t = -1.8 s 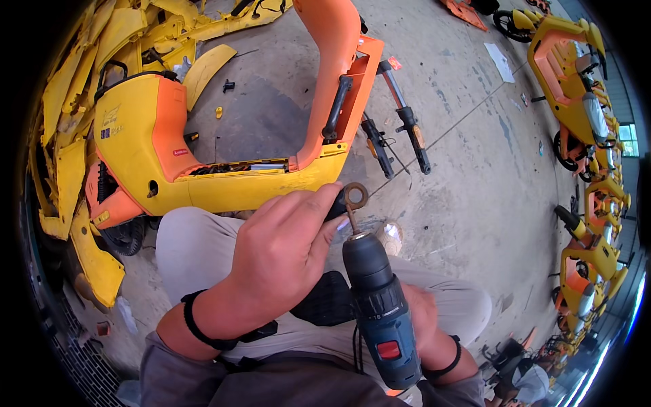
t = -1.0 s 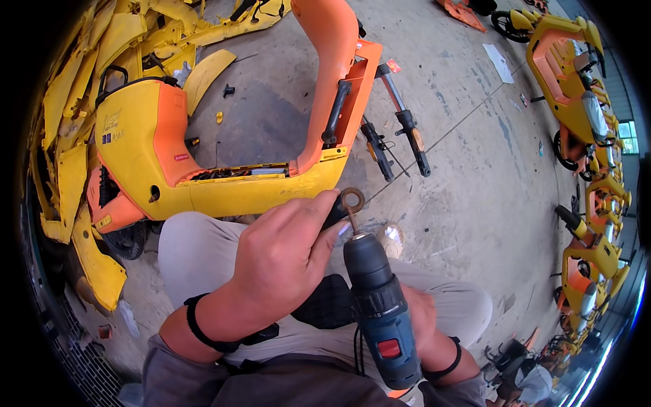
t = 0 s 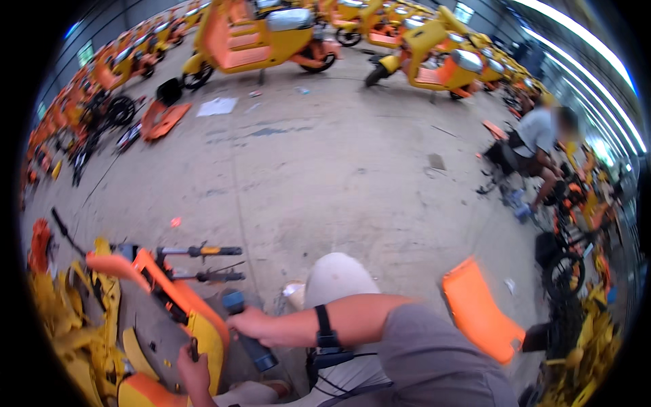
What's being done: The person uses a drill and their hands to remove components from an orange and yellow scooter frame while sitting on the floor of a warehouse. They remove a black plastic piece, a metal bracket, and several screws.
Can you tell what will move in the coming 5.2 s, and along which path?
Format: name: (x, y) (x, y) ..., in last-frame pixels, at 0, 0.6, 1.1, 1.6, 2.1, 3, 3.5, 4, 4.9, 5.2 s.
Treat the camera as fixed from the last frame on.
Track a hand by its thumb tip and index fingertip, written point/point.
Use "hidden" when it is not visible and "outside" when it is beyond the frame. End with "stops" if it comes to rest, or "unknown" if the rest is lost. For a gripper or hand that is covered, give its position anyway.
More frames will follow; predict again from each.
blue cordless drill: (242, 318) (248, 283) (221, 293) (221, 281) (230, 307) (220, 298) (233, 295) (217, 307) (220, 306) (223, 308)
black metal bracket with ring end: (194, 351) (209, 335) (193, 334) (189, 331) (196, 336) (196, 327) (193, 331) stops
left hand: (204, 357)/(193, 348) (210, 341)/(204, 328) (191, 331)/(192, 330) (180, 329)/(179, 318) (190, 333)/(185, 326) (190, 325)/(192, 316) (181, 324)/(182, 317) (179, 331)/(189, 324) (185, 325)/(181, 320) (184, 328)/(179, 321)
right hand: (226, 324)/(229, 325) (231, 277)/(232, 282) (205, 291)/(206, 298) (208, 295)/(211, 287) (214, 305)/(217, 311) (207, 307)/(206, 316) (221, 299)/(223, 308) (209, 318)/(210, 324) (213, 319)/(215, 325) (212, 316)/(216, 321)

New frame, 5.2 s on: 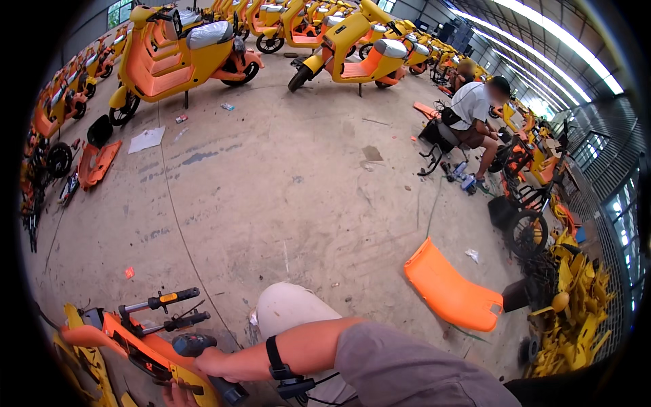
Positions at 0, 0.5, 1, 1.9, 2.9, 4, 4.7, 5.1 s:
blue cordless drill: (201, 354) (215, 353) (215, 352) (209, 357) (207, 361) (217, 377) stops
right hand: (194, 366)/(199, 369) (208, 364)/(214, 369) (206, 362)/(209, 362) (220, 380)/(204, 373) (219, 384)/(208, 379) (231, 398)/(209, 387) (233, 398)/(206, 385) (230, 398)/(217, 394)

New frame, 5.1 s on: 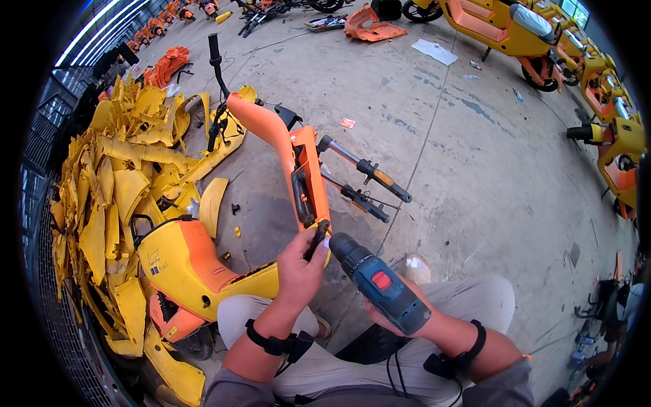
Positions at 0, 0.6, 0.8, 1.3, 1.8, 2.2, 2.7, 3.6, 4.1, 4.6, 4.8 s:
blue cordless drill: (381, 287) (382, 288) (383, 286) (384, 285) (416, 263) (401, 254) (400, 241) (416, 249) (402, 248) (394, 248) (392, 252)
black metal bracket with ring end: (316, 240) (316, 241) (317, 241) (319, 239) (325, 225) (343, 235) (227, 288) (151, 317) (165, 307) (208, 297) (226, 305)
left hand: (326, 242)/(323, 232) (325, 243)/(322, 231) (326, 244)/(323, 231) (328, 242)/(324, 229) (332, 229)/(325, 219) (343, 246)/(335, 231) (133, 244)/(135, 247) (145, 305)/(145, 302) (157, 289)/(160, 286) (208, 281)/(213, 281) (239, 313)/(229, 309)
right hand: (369, 309)/(366, 296) (367, 314)/(365, 284) (368, 313)/(366, 283) (370, 312)/(368, 282) (398, 290)/(392, 254) (388, 258)/(386, 254) (384, 240)/(384, 236) (402, 243)/(398, 241) (387, 239)/(383, 242) (376, 242)/(373, 244) (376, 242)/(373, 247)

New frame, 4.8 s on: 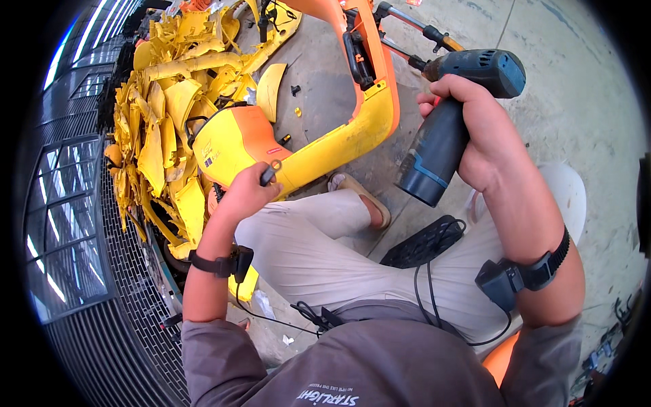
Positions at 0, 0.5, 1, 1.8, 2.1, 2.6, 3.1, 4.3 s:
blue cordless drill: (460, 102) (460, 107) (457, 119) (472, 119) (476, 119) (458, 109) (497, 127) (466, 137)
black metal bracket with ring end: (267, 176) (288, 201) (313, 210) (271, 181) (279, 179) (292, 181) (312, 146) (391, 101)
left hand: (281, 184)/(271, 181) (294, 213)/(287, 198) (324, 218)/(313, 211) (274, 187)/(275, 184) (284, 188)/(286, 185) (301, 183)/(304, 179) (325, 151)/(324, 145) (391, 94)/(393, 79)
right hand: (438, 83)/(435, 92) (437, 85)/(435, 91) (441, 82)/(438, 89) (453, 90)/(450, 96) (460, 90)/(455, 94) (441, 84)/(437, 90) (479, 108)/(474, 112) (436, 140)/(441, 130)

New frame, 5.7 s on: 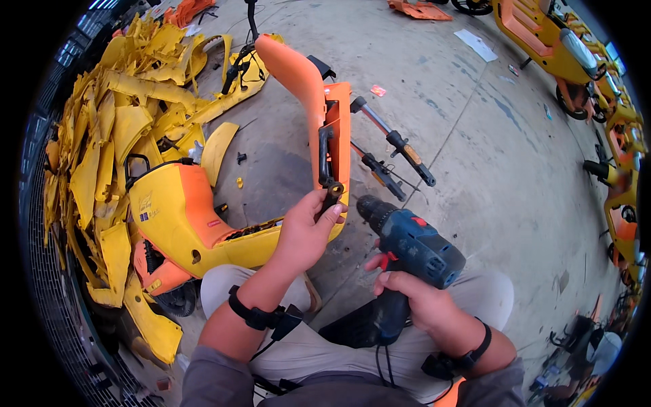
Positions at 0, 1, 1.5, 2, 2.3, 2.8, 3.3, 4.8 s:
blue cordless drill: (410, 254) (419, 261) (416, 261) (415, 260) (412, 257) (407, 258) (395, 246) (417, 302)
black metal bracket with ring end: (329, 201) (341, 199) (339, 201) (340, 209) (342, 211) (340, 213) (326, 202) hidden
left hand: (338, 207)/(339, 197) (354, 203)/(349, 194) (351, 206)/(346, 199) (347, 215)/(340, 210) (346, 217)/(339, 211) (345, 222)/(339, 216) (331, 208)/(335, 197) (368, 207)/(374, 174)
right hand: (385, 277)/(379, 248) (395, 286)/(383, 250) (391, 286)/(382, 249) (391, 287)/(382, 253) (390, 281)/(381, 252) (385, 280)/(380, 258) (373, 262)/(365, 252) (380, 330)/(381, 302)

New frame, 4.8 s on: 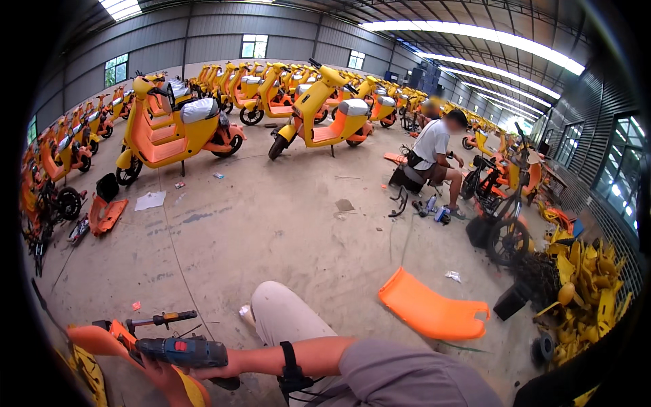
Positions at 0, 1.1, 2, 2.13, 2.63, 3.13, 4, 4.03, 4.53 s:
blue cordless drill: (188, 353) (206, 353) (202, 365) (200, 361) (211, 348) (215, 344) (159, 332) (159, 333) (156, 325)
left hand: (155, 352)/(142, 339) (172, 354)/(165, 340) (169, 359)/(161, 344) (165, 357)/(158, 345) (176, 349)/(173, 341) (176, 348)/(166, 337) (153, 341)/(144, 332) (151, 342)/(142, 333) (144, 336)/(137, 329)
right hand: (196, 377)/(185, 369) (222, 378)/(209, 371) (216, 391)/(207, 382) (215, 385)/(205, 376) (224, 372)/(216, 365) (226, 369)/(218, 361) (174, 351)/(155, 341) (172, 352)/(151, 341) (168, 344)/(151, 332)

